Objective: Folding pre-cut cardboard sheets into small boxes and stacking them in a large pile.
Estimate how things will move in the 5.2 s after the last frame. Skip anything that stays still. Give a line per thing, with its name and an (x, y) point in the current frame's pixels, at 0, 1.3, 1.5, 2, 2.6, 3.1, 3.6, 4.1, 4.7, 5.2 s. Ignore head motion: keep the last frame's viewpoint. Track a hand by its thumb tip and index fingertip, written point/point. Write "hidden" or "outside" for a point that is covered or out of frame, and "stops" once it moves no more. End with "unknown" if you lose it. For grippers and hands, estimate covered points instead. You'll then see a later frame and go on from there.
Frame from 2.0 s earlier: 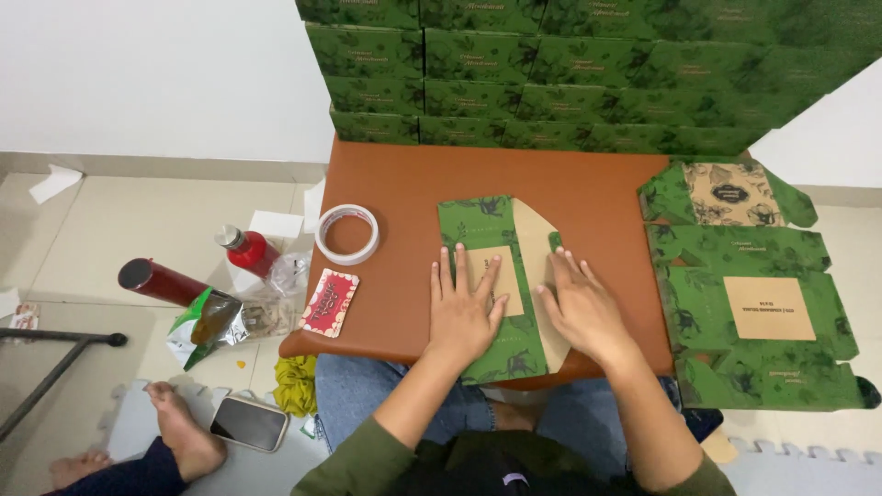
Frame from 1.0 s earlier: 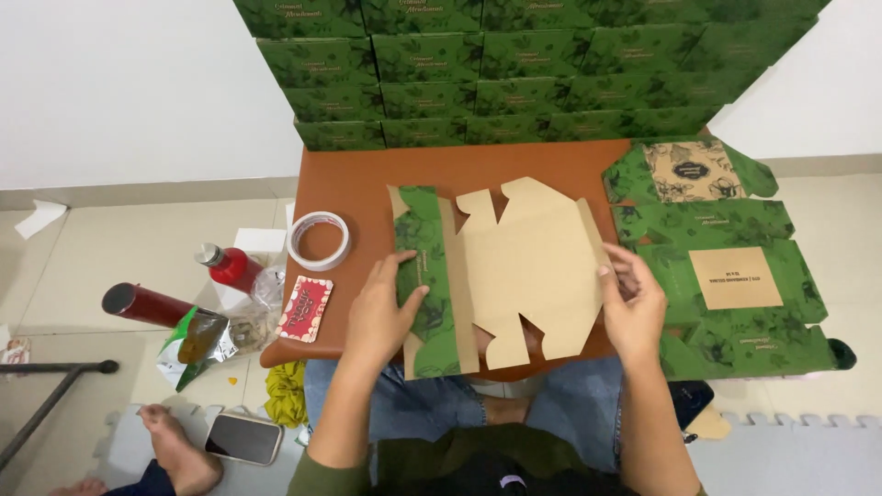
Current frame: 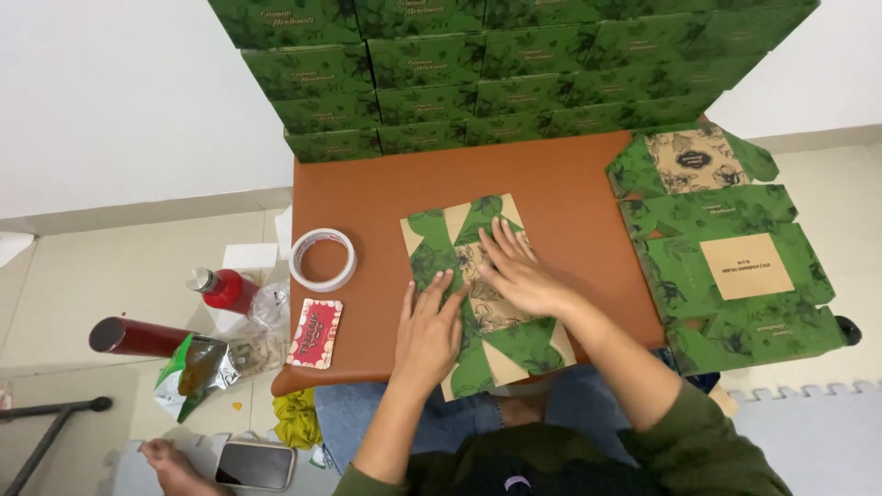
green floral cardboard box: (482, 293) (483, 290) (484, 291) (507, 222) (521, 226) (527, 236) (516, 237) (515, 239) (512, 237) (503, 238)
left hand: (454, 314)/(470, 286) (454, 312)/(469, 278) (446, 302)/(429, 250) (498, 308)/(504, 273) (468, 306)/(490, 282) (514, 366)/(518, 335) (535, 347)/(521, 322) (534, 342)/(524, 323) (544, 315)/(523, 271) (543, 316)/(526, 280)
right hand: (480, 265)/(483, 233) (484, 270)/(496, 227) (508, 365)/(518, 289) (564, 146)/(568, 148) (612, 298)/(591, 279) (595, 357)/(591, 336) (562, 359)/(550, 328) (573, 358)/(558, 329) (560, 334)/(570, 299) (556, 292)/(543, 256)

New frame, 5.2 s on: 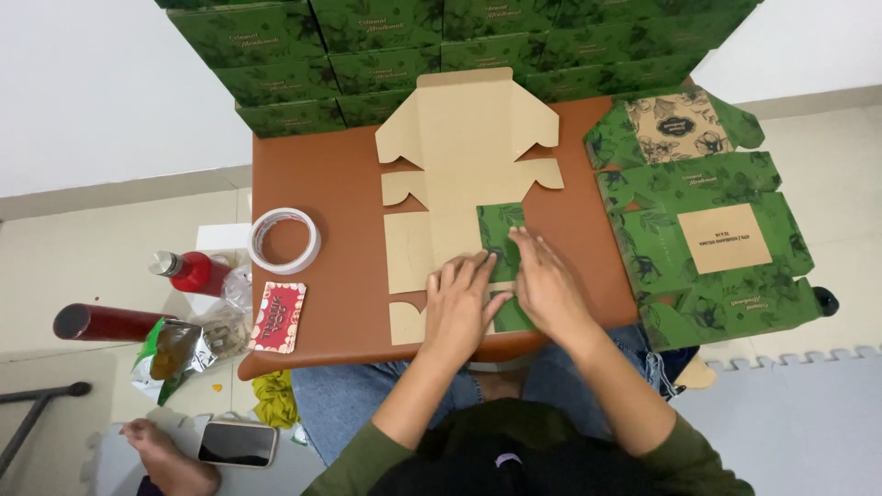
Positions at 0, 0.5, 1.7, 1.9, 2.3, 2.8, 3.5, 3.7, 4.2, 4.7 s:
green floral cardboard box: (471, 214) (471, 211) (465, 213) (463, 215) (461, 249) (463, 250) (460, 248) (462, 247) (462, 235) (474, 236)
left hand: (512, 295)/(495, 257) (512, 294)/(496, 257) (512, 294)/(495, 258) (512, 294)/(496, 260) (510, 335)/(493, 292) (511, 338)/(496, 294) (512, 336)/(496, 294) (512, 335)/(495, 293) (513, 312)/(499, 277) (495, 352)/(453, 289)
right hand: (527, 269)/(513, 232) (537, 306)/(519, 275) (504, 209)/(506, 181) (502, 215)/(500, 185) (503, 237)/(500, 209) (500, 225)/(496, 211) (492, 181)/(499, 161) (485, 156)/(492, 132) (517, 238)/(524, 197) (519, 343)/(520, 294)

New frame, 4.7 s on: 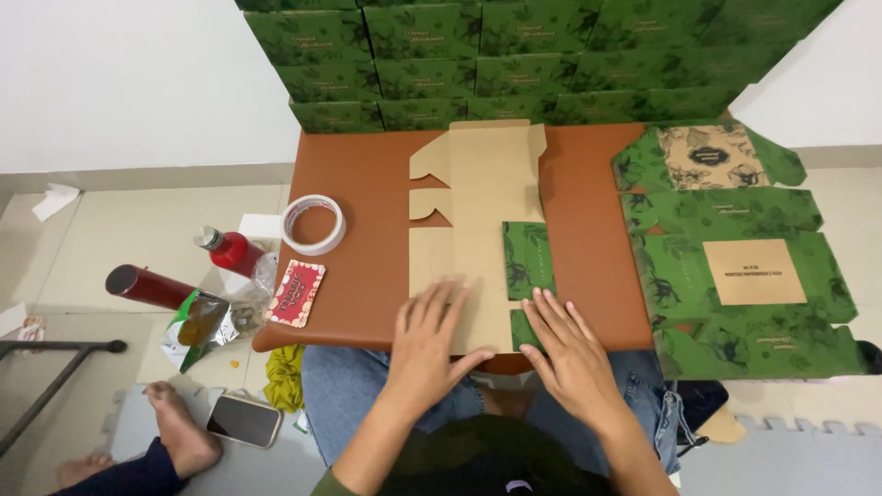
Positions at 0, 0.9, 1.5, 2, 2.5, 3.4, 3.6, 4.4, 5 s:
green floral cardboard box: (488, 237) (500, 225) (503, 228) (517, 227) (506, 229) stops
left hand: (496, 352)/(462, 285) (506, 341)/(501, 293) (479, 347)/(453, 300) (492, 343)/(492, 298) (479, 253)/(481, 219) (490, 254)/(464, 208) (483, 225)/(468, 191) (492, 211)/(466, 174) (481, 161)/(477, 135)
right hand: (522, 348)/(527, 299) (522, 347)/(520, 300) (507, 345)/(506, 297) (495, 332)/(511, 278) (489, 326)/(500, 281) (489, 327)/(499, 281) (488, 329)/(499, 282) (489, 332)/(506, 282) (508, 335)/(517, 284)

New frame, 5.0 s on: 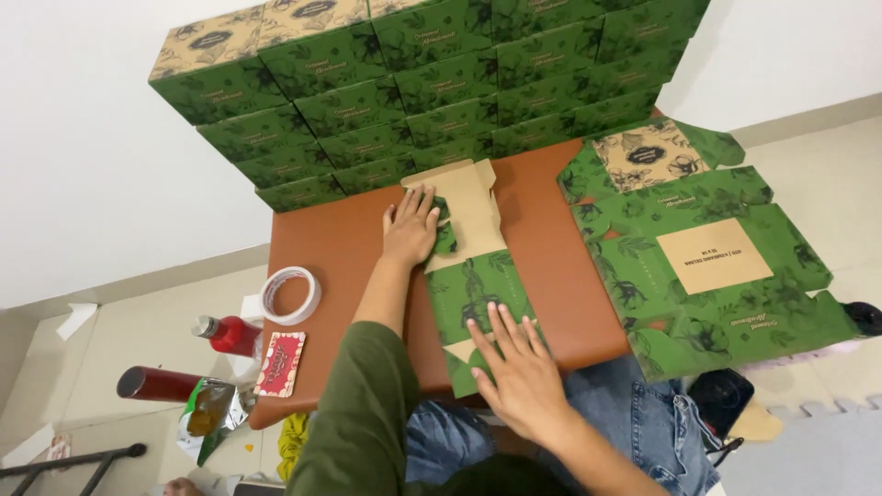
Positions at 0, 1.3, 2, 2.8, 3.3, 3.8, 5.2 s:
green floral cardboard box: (466, 269) (455, 316) (444, 318) (465, 298) (470, 307) stops
left hand: (434, 211)/(428, 189) (475, 352)/(477, 351) (484, 354)/(484, 357) (395, 375)/(405, 340) (447, 428)/(426, 422) (429, 413)/(421, 415) (431, 411)/(425, 415)
right hand: (476, 370)/(474, 319) (560, 376)/(555, 364) (530, 370)/(524, 372) (542, 412)/(534, 397) (471, 373)/(460, 342) (484, 368)/(486, 363) (484, 373)/(489, 375)

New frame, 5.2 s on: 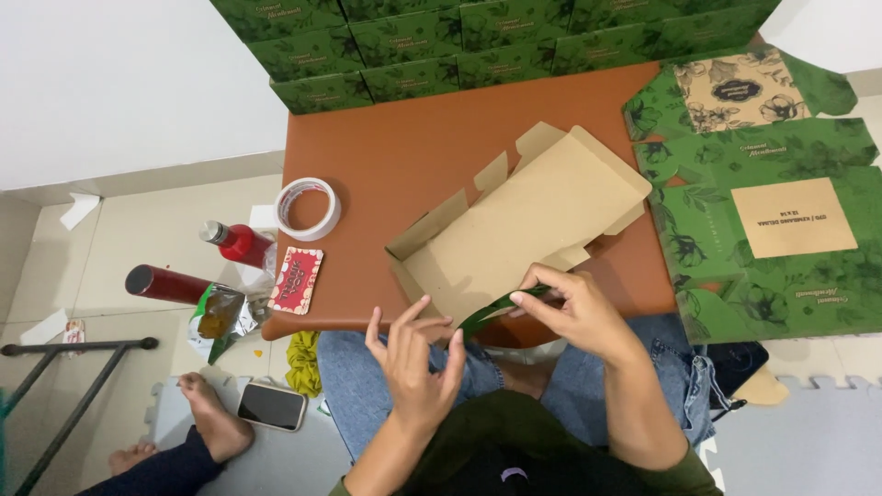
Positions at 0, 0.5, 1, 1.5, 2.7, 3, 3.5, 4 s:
green floral cardboard box: (513, 231) (515, 228) (519, 222) (519, 217) (514, 221) (512, 222) (502, 226) (500, 208)
left hand: (458, 333)/(453, 336) (477, 319)/(479, 302) (478, 313)/(480, 300) (490, 312)/(488, 307) (457, 307)/(465, 278) (465, 286)/(465, 275) (474, 289)/(478, 284) (433, 278)/(437, 251)
right hand: (518, 301)/(523, 304) (573, 282)/(564, 249) (588, 282)/(563, 273) (539, 283)/(519, 285) (519, 328)/(515, 312) (524, 325)/(524, 320) (521, 324)/(521, 318) (500, 329)/(495, 282)

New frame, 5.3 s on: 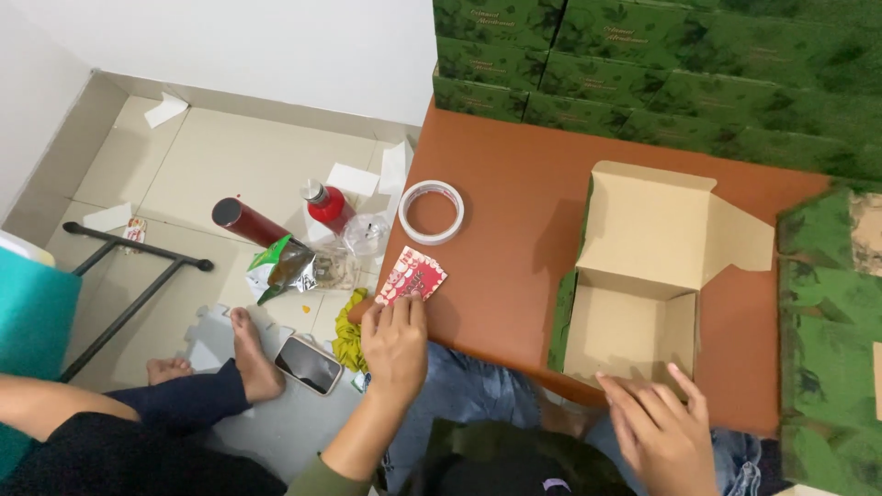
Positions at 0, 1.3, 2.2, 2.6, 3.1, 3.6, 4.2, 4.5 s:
green floral cardboard box: (637, 280) (634, 279) (690, 309) (660, 350) (656, 341) (664, 344) (651, 341) (665, 350)
red card with patterned border: (411, 281) (634, 307) (668, 348) (668, 348) (668, 348) (668, 348) hidden hidden
left hand: (415, 309)/(413, 291) (605, 313)/(605, 327) (643, 294)/(647, 254) (572, 321)/(575, 288) (566, 349)/(587, 289) (581, 321)/(597, 281) (567, 361)/(587, 294) (567, 394)/(591, 341)
right hand: (620, 405)/(607, 374) (637, 306)/(646, 332) (773, 280)/(809, 227) (751, 358)/(755, 314) (720, 390)/(720, 328) (761, 358)/(743, 316) (720, 402)/(709, 340) (739, 420)/(742, 363)

